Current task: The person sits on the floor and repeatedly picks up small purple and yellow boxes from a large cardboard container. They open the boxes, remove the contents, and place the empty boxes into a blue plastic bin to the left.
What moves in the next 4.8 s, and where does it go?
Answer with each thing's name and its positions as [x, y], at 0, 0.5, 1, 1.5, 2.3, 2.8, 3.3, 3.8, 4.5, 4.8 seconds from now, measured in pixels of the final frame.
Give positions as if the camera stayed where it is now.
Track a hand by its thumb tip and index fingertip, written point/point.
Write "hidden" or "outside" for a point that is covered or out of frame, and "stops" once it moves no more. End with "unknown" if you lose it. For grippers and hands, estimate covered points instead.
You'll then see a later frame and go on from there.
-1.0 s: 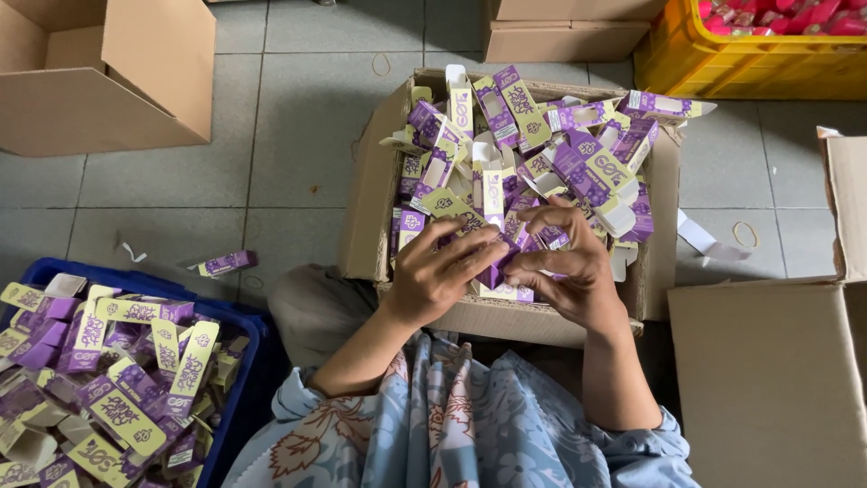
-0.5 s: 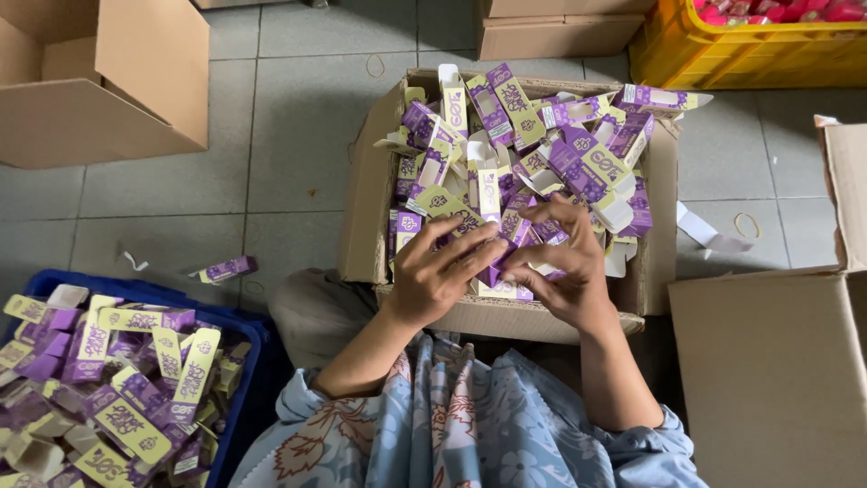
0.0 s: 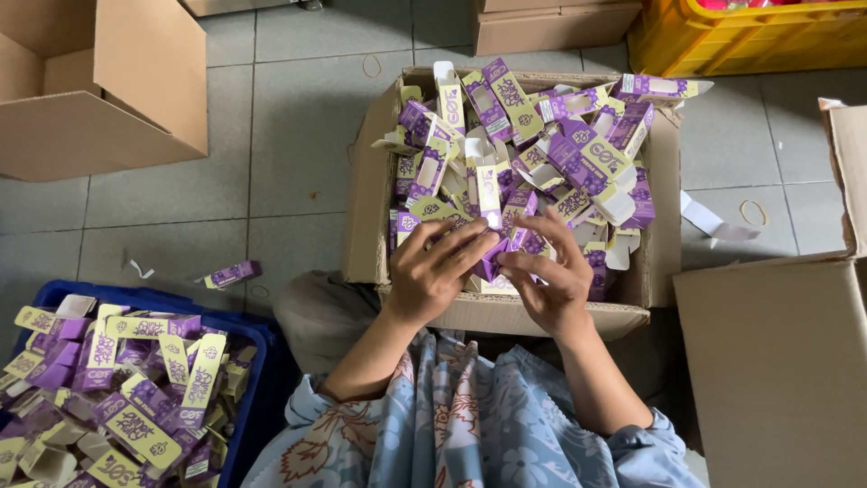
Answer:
small purple and yellow box: [490, 255] [492, 259] [491, 251] [496, 219] [471, 121] [460, 110] stops
small purple and yellow box: hidden hidden hidden hidden [596, 165] [523, 179] [509, 186] [498, 201] [516, 237] [520, 250]
left hand: [476, 246]/[495, 236] [481, 250]/[502, 243] [487, 249]/[491, 228] [503, 240]/[477, 179] [449, 88]/[413, 44] [549, 218]/[548, 158] [530, 190]/[519, 195] [508, 223]/[508, 199] [518, 259]/[515, 194] [520, 271]/[506, 214]
right hand: [498, 266]/[499, 258] [504, 262]/[507, 265] [499, 281]/[501, 246] [538, 203]/[532, 194] [572, 183]/[615, 143] [510, 227]/[520, 187] [497, 212]/[513, 225] [535, 210]/[539, 171] [518, 235]/[526, 183] [526, 254]/[526, 218]

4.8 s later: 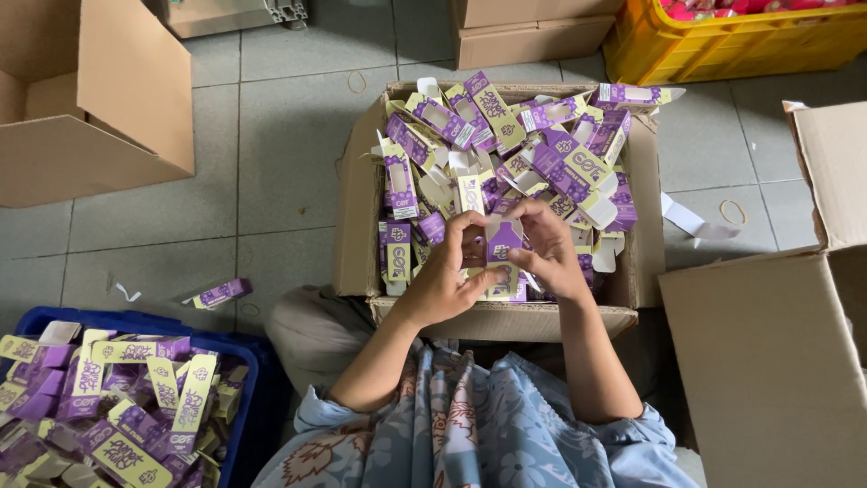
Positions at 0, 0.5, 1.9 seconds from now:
left hand: [503, 273]/[486, 218] [506, 282]/[496, 214] [500, 284]/[506, 273]
right hand: [508, 256]/[507, 221] [514, 266]/[519, 232] [514, 280]/[514, 277]

